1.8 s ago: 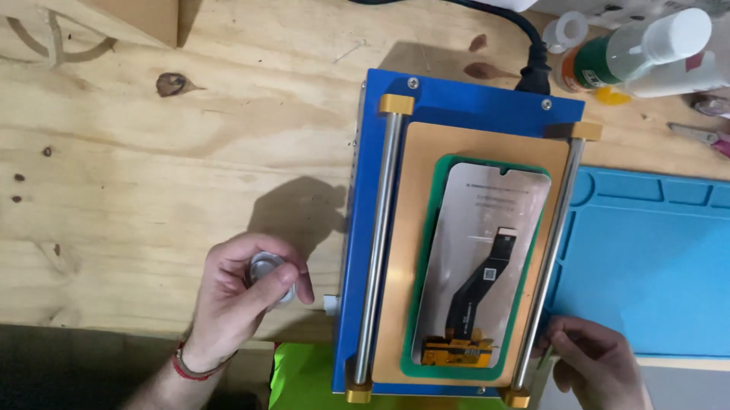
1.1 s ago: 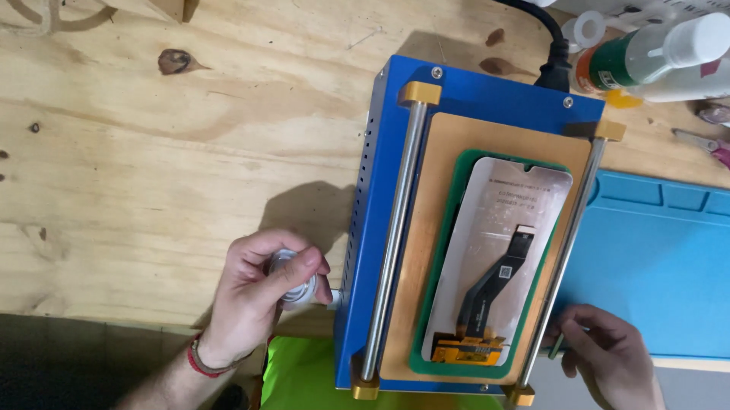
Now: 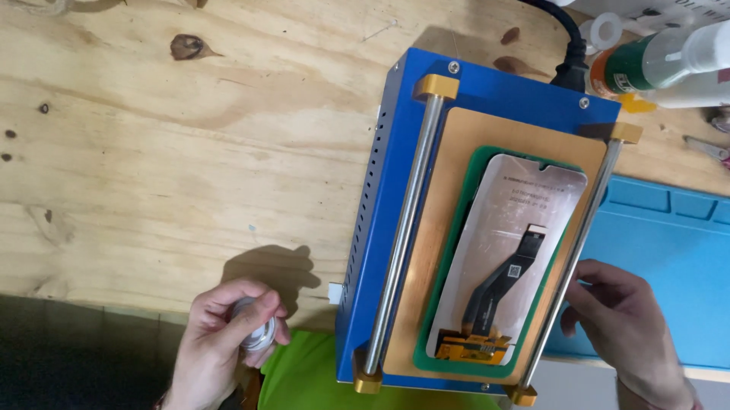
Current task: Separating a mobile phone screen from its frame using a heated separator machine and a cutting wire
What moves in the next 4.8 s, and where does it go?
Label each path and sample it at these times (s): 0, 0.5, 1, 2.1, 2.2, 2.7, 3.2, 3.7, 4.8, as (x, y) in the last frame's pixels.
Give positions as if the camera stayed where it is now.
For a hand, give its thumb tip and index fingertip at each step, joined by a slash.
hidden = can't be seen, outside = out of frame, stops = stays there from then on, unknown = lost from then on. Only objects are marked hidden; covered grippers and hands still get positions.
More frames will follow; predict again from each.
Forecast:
small round spool of cutting wire: (253, 325) (234, 333) (195, 406) hidden hidden (227, 393) (193, 236) (225, 244) (291, 267)
small green wire handle stick: hidden hidden hidden hidden hidden hidden (558, 307) (551, 320) (559, 358)
left hand: (273, 300)/(278, 312) (248, 308)/(257, 319) (192, 381)/(208, 391) outside outside (217, 368)/(237, 374) (194, 234)/(190, 217) (229, 222)/(207, 219) (323, 253)/(326, 264)
right hand: (564, 286)/(552, 277) (560, 279)/(547, 269) (550, 278)/(540, 268) (559, 276)/(545, 265) (560, 274)/(547, 266) (565, 272)/(550, 260) (568, 289)/(555, 286) (559, 301)/(548, 297) (570, 333)/(562, 328)

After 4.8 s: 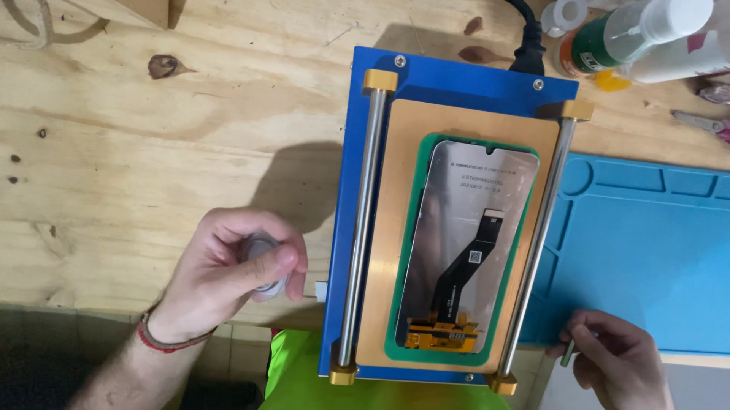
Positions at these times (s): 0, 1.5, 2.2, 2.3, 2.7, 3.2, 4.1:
small round spool of cutting wire: (265, 266) (275, 341) (244, 350) (237, 352) (223, 354) (209, 355) (205, 335)
small green wire handle stick: (568, 352) (582, 335) (573, 302) (570, 300) (558, 297) (540, 301) (530, 339)
left hand: (294, 252)/(300, 263) (298, 318)/(307, 328) (261, 326)/(267, 334) (256, 327)/(262, 337) (238, 330)/(246, 339) (220, 331)/(231, 343) (198, 313)/(220, 318)
right hand: (578, 326)/(570, 321) (589, 309)/(581, 304) (574, 271)/(564, 279) (569, 269)/(561, 277) (555, 268)/(544, 273) (541, 279)/(525, 274) (535, 320)/(521, 331)

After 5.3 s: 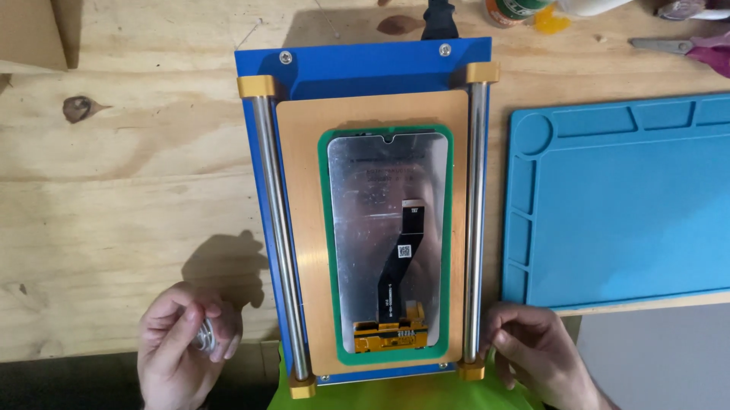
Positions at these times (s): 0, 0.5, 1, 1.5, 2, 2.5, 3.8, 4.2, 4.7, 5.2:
small round spool of cutting wire: (202, 334) (218, 308) (218, 309) (218, 320) (218, 343) (215, 358) (205, 376) (199, 377) (190, 380) (146, 351)
small green wire handle stick: hidden hidden hidden (556, 340) (573, 302) (562, 277) hidden hidden hidden (492, 318)
left hand: (193, 311)/(212, 316) (215, 293)/(222, 285) (235, 302)/(237, 296) (225, 298)/(242, 307) (229, 320)/(244, 330) (225, 333)/(238, 344) (213, 349)/(226, 364) (205, 350)/(217, 367) (189, 355)/(203, 361) (141, 349)/(138, 334)
right hand: (493, 334)/(487, 345) (494, 343)/(485, 354) (501, 340)/(493, 351) (561, 317)/(551, 321) (582, 277)/(573, 278) (565, 253)/(559, 258) (532, 244)/(523, 238) (525, 252)/(512, 242) (509, 270)/(496, 260) (495, 299)/(490, 301)

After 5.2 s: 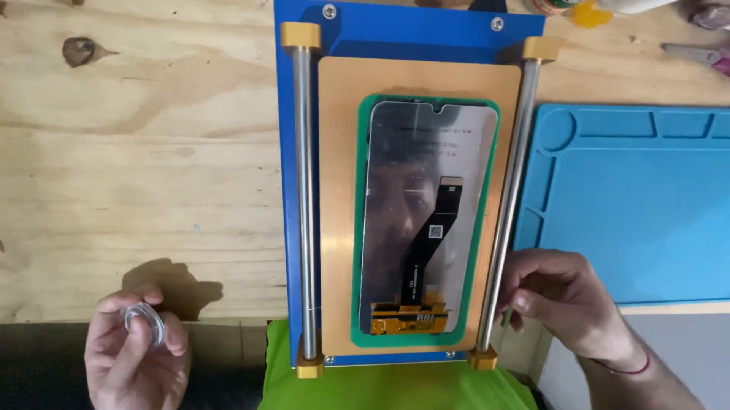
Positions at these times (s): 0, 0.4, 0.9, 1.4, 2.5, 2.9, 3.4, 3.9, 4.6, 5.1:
small round spool of cutting wire: (144, 326) (175, 316) (202, 315) (216, 307) (231, 318) (226, 338) (211, 348) (185, 345) (174, 401) (190, 372)
small green wire handle stick: (508, 315) (507, 335) (497, 352) (489, 367) (566, 327) (590, 315) (577, 288) (559, 278) (550, 271) (545, 262)
left hand: (139, 323)/(137, 308) (155, 305)/(151, 306) (183, 297)/(180, 293) (200, 294)/(214, 287) (236, 301)/(242, 308) (240, 316)/(250, 327) (229, 325)/(233, 338) (201, 321)/(208, 334) (185, 378)/(194, 385) (207, 346)/(213, 359)
right hand: (513, 296)/(505, 299) (514, 317)/(498, 324) (501, 333)/(493, 343) (494, 347)/(484, 353) (568, 329)/(555, 334) (601, 288)/(589, 294) (586, 264)/(576, 268) (564, 259)/(557, 256) (555, 251)/(550, 248) (550, 243)/(544, 240)

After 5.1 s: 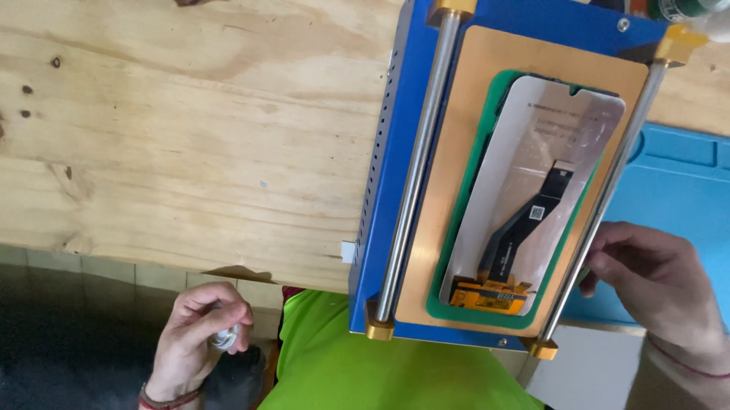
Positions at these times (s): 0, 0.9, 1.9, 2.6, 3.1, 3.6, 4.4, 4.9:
small round spool of cutting wire: (224, 330) (176, 227) (156, 133) (176, 124) (179, 118) (172, 101) (167, 81) (184, 81)
small green wire handle stick: (583, 274) (578, 272) (586, 266) (594, 237) (591, 225) (594, 224) (620, 211) (629, 197)
left hand: (243, 308)/(245, 322) (157, 190)/(177, 214) (218, 123)/(187, 138) (247, 118)/(210, 130) (248, 108)/(217, 122) (237, 87)/(208, 105) (233, 65)/(207, 92) (246, 58)/(221, 80)
right hand: (591, 256)/(584, 253) (587, 255)/(583, 258) (594, 252)/(593, 247) (601, 215)/(601, 214) (594, 201)/(593, 198) (599, 196)/(595, 197) (631, 179)/(623, 175) (640, 159)/(635, 166)

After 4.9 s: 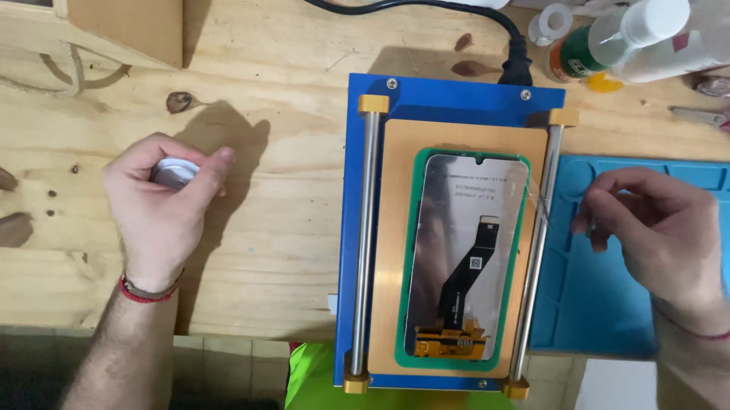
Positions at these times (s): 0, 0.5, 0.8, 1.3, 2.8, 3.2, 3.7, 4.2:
small round spool of cutting wire: (176, 174) (171, 157) (163, 184) (150, 233) (161, 272) (136, 241) (99, 321) (117, 320)
small green wire handle stick: (590, 227) (587, 226) (602, 246) (598, 292) (594, 303) (593, 300) (599, 298) (592, 292)
left hand: (228, 147)/(207, 169) (220, 132)/(203, 155) (216, 157)/(198, 182) (198, 202)/(181, 232) (214, 252)/(194, 271) (191, 209)/(172, 233) (160, 300)/(136, 330) (175, 294)/(151, 320)
right hand: (592, 191)/(590, 197) (592, 191)/(585, 196) (609, 208)/(598, 215) (601, 257)/(593, 263) (579, 274)/(581, 284) (580, 271)/(581, 280) (587, 268)/(585, 277) (579, 262)/(579, 269)

